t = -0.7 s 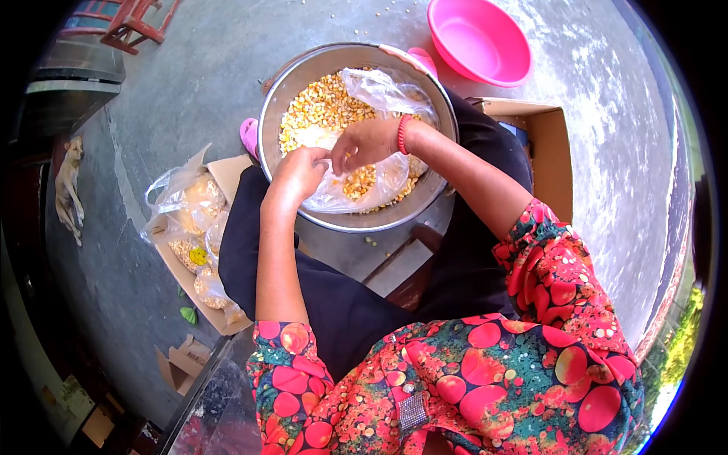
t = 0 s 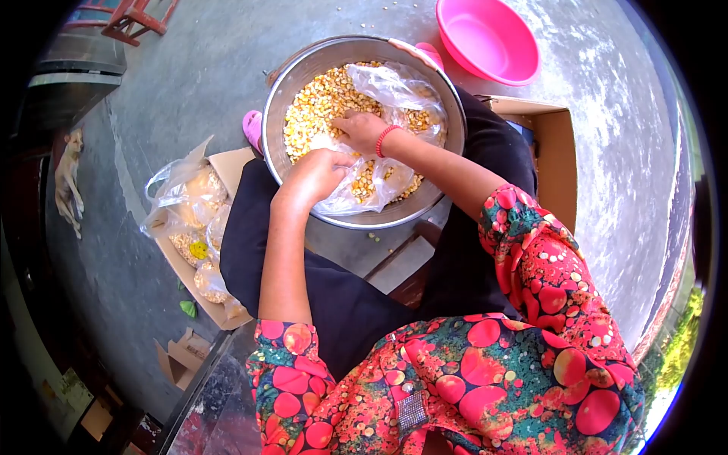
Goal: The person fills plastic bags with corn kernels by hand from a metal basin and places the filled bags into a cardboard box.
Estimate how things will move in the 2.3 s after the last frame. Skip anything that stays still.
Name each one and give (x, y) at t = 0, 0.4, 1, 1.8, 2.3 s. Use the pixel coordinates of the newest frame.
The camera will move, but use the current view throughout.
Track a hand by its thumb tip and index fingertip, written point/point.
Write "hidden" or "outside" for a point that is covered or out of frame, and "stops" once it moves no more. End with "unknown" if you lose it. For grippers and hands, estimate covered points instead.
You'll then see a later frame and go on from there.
handful of corn kernels: (340, 123) (339, 118) (353, 163) hidden hidden
handful of corn kernels: hidden hidden hidden (351, 120) (345, 166)
left hand: (343, 174)/(349, 164) (342, 173)/(349, 163) (321, 153)/(321, 141) (336, 153)/(320, 119) (312, 145)/(310, 135)
right hand: (344, 136)/(336, 128) (331, 117)/(329, 123) (351, 166)/(344, 171) (341, 131)/(338, 131) (339, 171)/(334, 173)

